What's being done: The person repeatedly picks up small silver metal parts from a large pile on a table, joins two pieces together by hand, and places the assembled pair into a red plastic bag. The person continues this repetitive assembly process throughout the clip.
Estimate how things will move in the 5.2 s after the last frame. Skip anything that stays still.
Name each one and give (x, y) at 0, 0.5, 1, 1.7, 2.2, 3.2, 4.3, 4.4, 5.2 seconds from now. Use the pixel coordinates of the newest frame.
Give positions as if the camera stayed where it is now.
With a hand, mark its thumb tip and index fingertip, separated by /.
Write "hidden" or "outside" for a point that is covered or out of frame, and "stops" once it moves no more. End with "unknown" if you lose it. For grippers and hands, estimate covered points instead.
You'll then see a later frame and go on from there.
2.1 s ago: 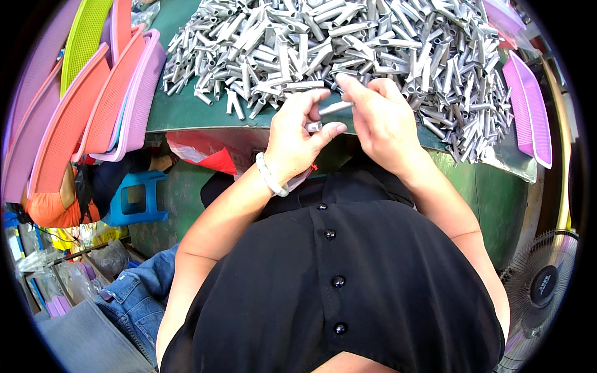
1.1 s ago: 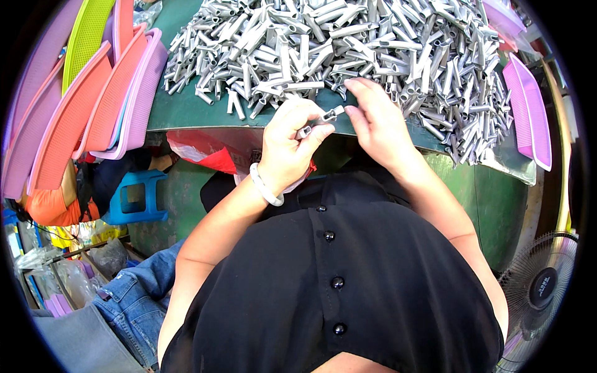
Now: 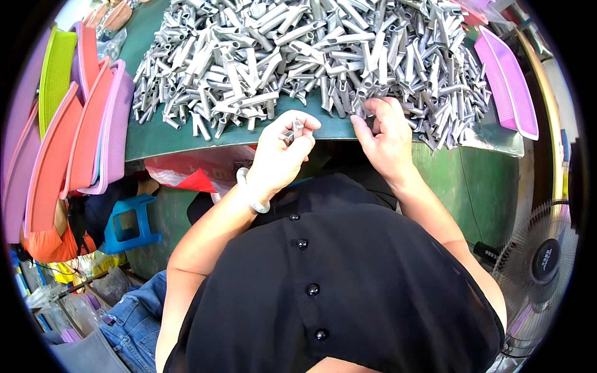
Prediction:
bunch of small silver metal tubes: (294, 131) (325, 130) (318, 141) (312, 139) (314, 139) (305, 142) (302, 140) (302, 140) (233, 169)
left hand: (313, 138)/(318, 125) (346, 141)/(341, 119) (322, 143)/(326, 130) (329, 139)/(336, 115) (330, 141)/(339, 119) (320, 139)/(319, 124) (313, 141)/(318, 124) (312, 141)/(317, 124) (216, 156)/(229, 156)
right hand: (357, 121)/(367, 105) (355, 134)/(347, 120) (353, 136)/(355, 112) (358, 123)/(362, 112) (342, 141)/(344, 129) (341, 118)/(348, 110) (333, 137)/(332, 126) (332, 137)/(331, 126) (326, 138)/(319, 130)

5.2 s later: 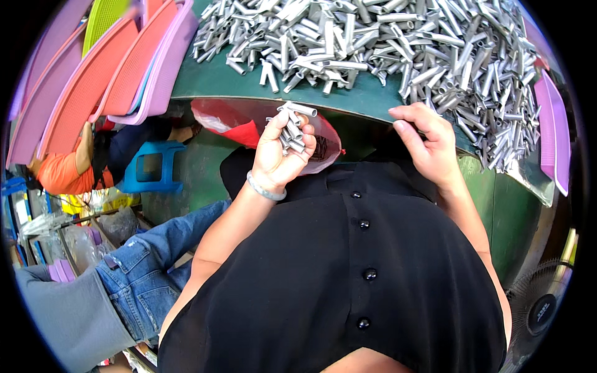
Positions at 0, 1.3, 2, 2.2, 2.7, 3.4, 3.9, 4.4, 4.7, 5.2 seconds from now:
bunch of small silver metal tubes: hidden (413, 102) (380, 88) (393, 106) (388, 107) (374, 110) (380, 114) (385, 110) (384, 111) (377, 100)
left hand: (279, 111)/(293, 115) (407, 115)/(416, 94) (398, 102)/(396, 82) (413, 124)/(416, 94) (406, 117)/(407, 98) (397, 113)/(391, 102) (387, 116)/(403, 99) (393, 111)/(392, 101) (391, 111)/(388, 104) (391, 104)/(397, 94)
right hand: (398, 123)/(395, 113) (414, 120)/(411, 96) (411, 115)/(407, 111) (407, 123)/(406, 111) (398, 110)/(414, 105) (399, 102)/(413, 89) (397, 114)/(401, 103) (407, 115)/(413, 109) (419, 115)/(432, 111) (422, 108)/(431, 110)

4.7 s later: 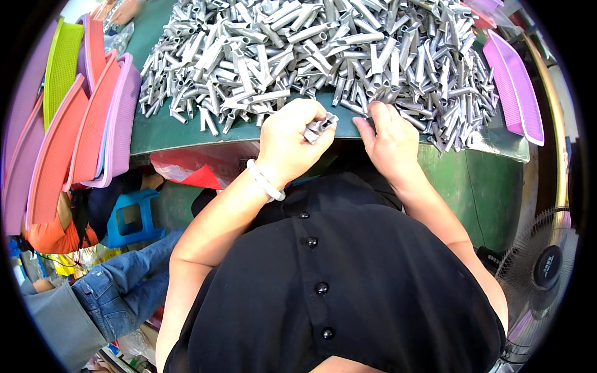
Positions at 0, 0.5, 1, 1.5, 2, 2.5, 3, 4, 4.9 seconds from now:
bunch of small silver metal tubes: (319, 128) (311, 119) (326, 119) (331, 141) (303, 121) (331, 134) (335, 133) (290, 145) (248, 167)
left hand: (326, 126)/(320, 120) (325, 118)/(331, 106) (352, 124)/(349, 120) (335, 135)/(349, 117) (317, 116)/(321, 106) (334, 135)/(342, 119) (338, 135)/(342, 120) (303, 147)/(293, 137) (253, 179)/(250, 175)
right hand: (359, 120)/(371, 112) (360, 112)/(370, 111) (367, 134)/(367, 129) (365, 127)/(370, 113) (362, 141)/(366, 122) (361, 134)/(364, 125) (358, 132)/(363, 128) (380, 114)/(382, 111) (375, 115)/(378, 102)

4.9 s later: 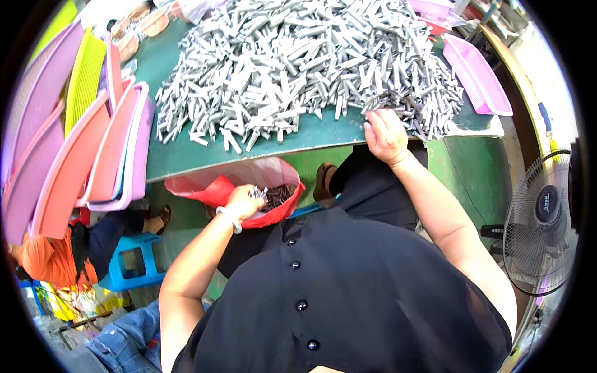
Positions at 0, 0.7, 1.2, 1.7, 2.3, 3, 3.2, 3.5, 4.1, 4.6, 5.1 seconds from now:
bunch of small silver metal tubes: hidden hidden hidden (357, 100) (354, 114) (337, 107) (355, 113) (351, 113) (336, 118) (346, 120) (335, 113)
left hand: (264, 203)/(261, 200) (342, 139)/(339, 132) (373, 115)/(375, 114) (371, 111)/(364, 88) (356, 117)/(357, 99) (358, 115)/(358, 90) (365, 114)/(366, 101) (357, 114)/(356, 102) (345, 113)/(346, 107) (355, 101)/(359, 111) (354, 119)/(346, 114)
right hand: (367, 125)/(368, 113) (380, 82)/(375, 64) (379, 82)/(377, 77) (377, 103)/(372, 96) (375, 92)/(380, 77) (374, 108)/(377, 95) (372, 111)/(375, 95) (373, 110)/(377, 92) (376, 103)/(373, 91) (380, 108)/(384, 98) (370, 115)/(371, 100)

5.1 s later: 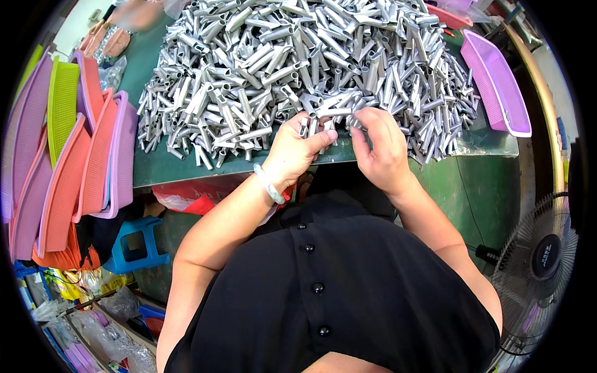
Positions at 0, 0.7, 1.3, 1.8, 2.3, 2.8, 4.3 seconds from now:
bunch of small silver metal tubes: (314, 126) (306, 150) (301, 148) (301, 152) (296, 164) stops
small silver metal tube: hidden (330, 118) (339, 127) (341, 146) (341, 161) hidden hidden
left hand: (336, 134)/(329, 126) (312, 155)/(311, 143) (309, 151)/(303, 144) (312, 155)/(316, 138) (321, 168)/(317, 153) (311, 163)/(305, 151) (304, 166)/(303, 149)
right hand: (355, 131)/(355, 117) (345, 125)/(340, 108) (350, 133)/(346, 118) (347, 154)/(338, 141) (343, 163)/(330, 151) (313, 160)/(321, 138) (321, 155)/(319, 146)

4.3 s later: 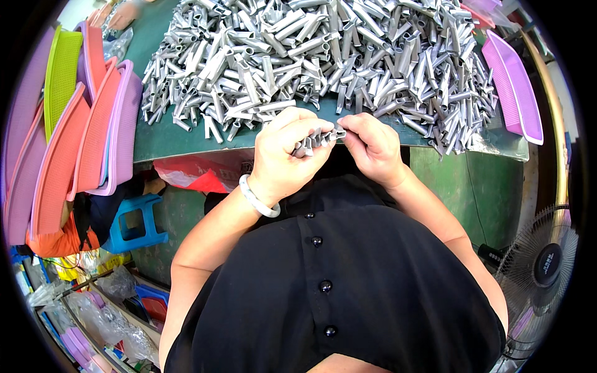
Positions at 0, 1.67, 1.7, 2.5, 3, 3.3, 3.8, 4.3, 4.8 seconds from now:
left hand: (326, 144)/(328, 125) (250, 186)/(245, 172) (250, 186)/(245, 172) (232, 192)/(225, 177) (235, 194)/(229, 178) (242, 188)/(235, 170) unknown

